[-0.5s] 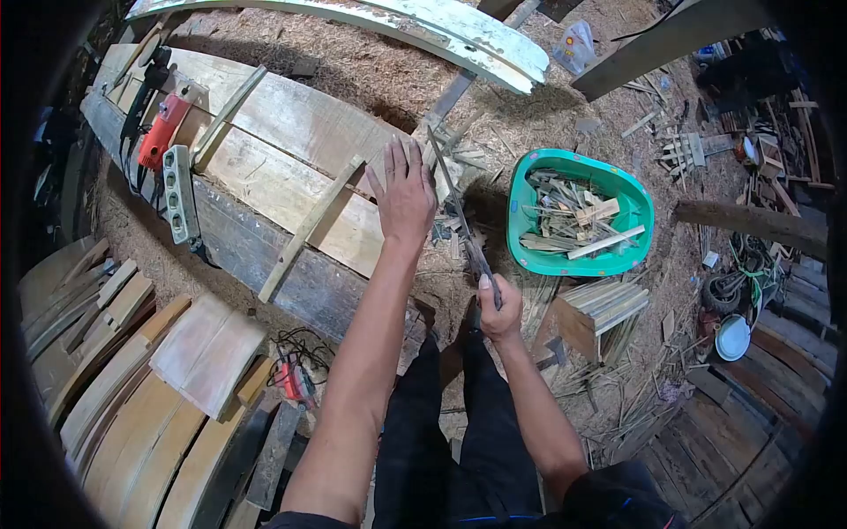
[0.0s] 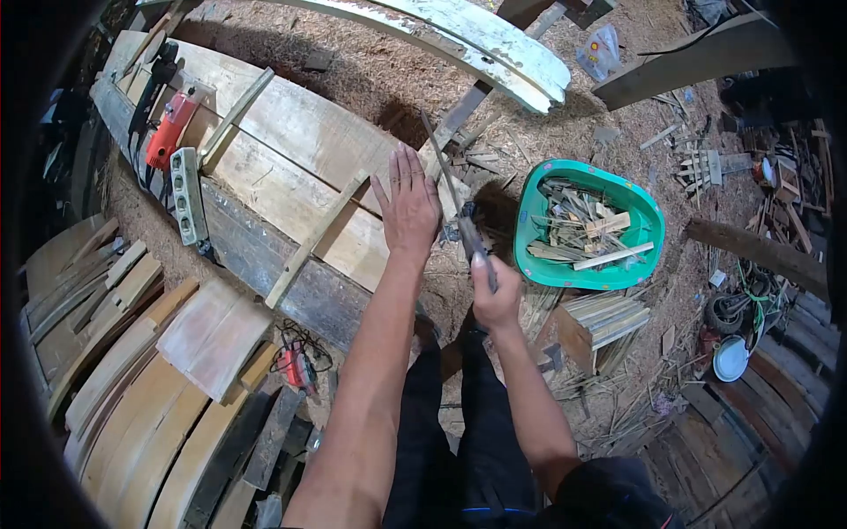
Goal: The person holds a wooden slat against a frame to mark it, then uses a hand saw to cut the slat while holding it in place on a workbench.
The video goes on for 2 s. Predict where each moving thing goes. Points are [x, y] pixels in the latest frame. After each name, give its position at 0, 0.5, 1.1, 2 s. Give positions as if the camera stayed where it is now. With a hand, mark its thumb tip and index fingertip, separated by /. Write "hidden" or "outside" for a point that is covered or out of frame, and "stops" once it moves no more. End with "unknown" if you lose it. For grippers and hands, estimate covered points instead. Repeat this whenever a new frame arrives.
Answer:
hand saw: [458, 208] [469, 221] [496, 245] [477, 257]
thin wooden slat: hidden hidden [430, 169] [362, 259]
left hand: [429, 178]/[409, 152] [429, 180]/[409, 152] [437, 189]/[420, 163] [413, 205]/[410, 191]
right hand: [477, 260]/[477, 277] [498, 274]/[495, 301] [502, 277]/[503, 294] [487, 312]/[481, 315]

